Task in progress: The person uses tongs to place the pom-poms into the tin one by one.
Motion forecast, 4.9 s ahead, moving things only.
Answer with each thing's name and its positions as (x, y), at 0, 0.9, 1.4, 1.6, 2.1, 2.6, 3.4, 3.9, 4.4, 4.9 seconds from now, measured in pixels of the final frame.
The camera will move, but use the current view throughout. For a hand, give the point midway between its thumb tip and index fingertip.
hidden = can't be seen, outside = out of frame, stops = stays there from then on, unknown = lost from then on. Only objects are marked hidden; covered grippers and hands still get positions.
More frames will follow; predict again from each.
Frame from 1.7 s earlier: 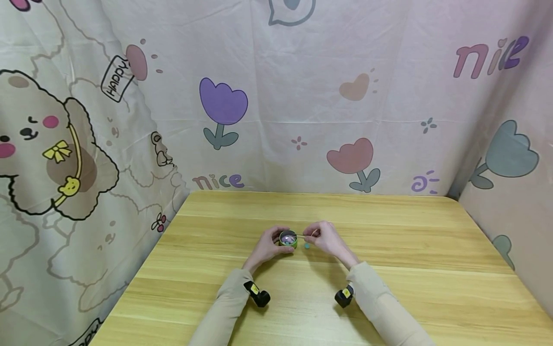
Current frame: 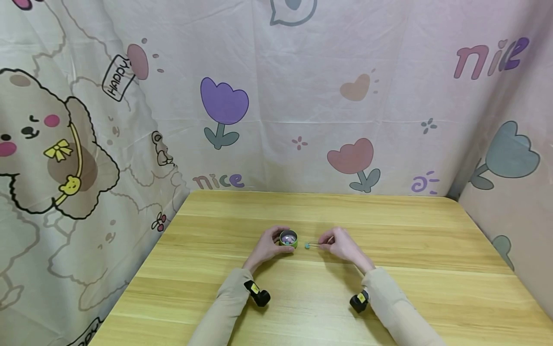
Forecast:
small wooden tongs: (318, 244) (318, 244) (317, 244) (317, 244) (317, 242) (317, 243) (317, 241) (315, 239) (313, 236) (308, 234)
teal pom-pom: (307, 246) (307, 246) (307, 246) (307, 246) (307, 245) (307, 244) (305, 243) (305, 240) (302, 236) (298, 234)
right hand: (315, 249) (315, 248) (315, 248) (315, 248) (315, 246) (316, 248) (314, 246) (313, 244) (310, 240) (305, 238)

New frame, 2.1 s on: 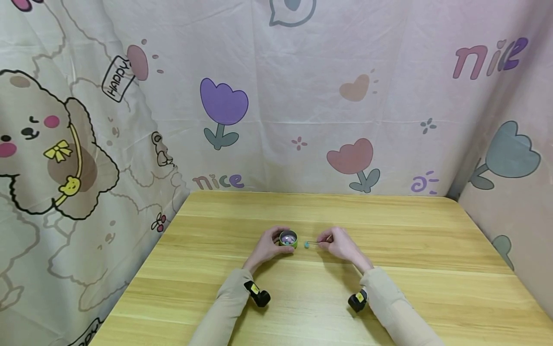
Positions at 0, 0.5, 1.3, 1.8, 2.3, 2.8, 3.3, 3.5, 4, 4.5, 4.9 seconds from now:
small wooden tongs: (317, 242) (317, 243) (316, 242) (315, 240) (312, 237) (308, 235) (306, 234) (305, 234) (304, 233) (304, 236) (307, 238)
teal pom-pom: (307, 245) (307, 244) (305, 244) (305, 241) (302, 236) (298, 235) (295, 234) (294, 235) (293, 234) (293, 237) (294, 240)
right hand: (315, 247) (315, 248) (314, 246) (312, 244) (309, 240) (305, 239) (302, 238) (301, 238) (301, 237) (301, 240) (304, 241)

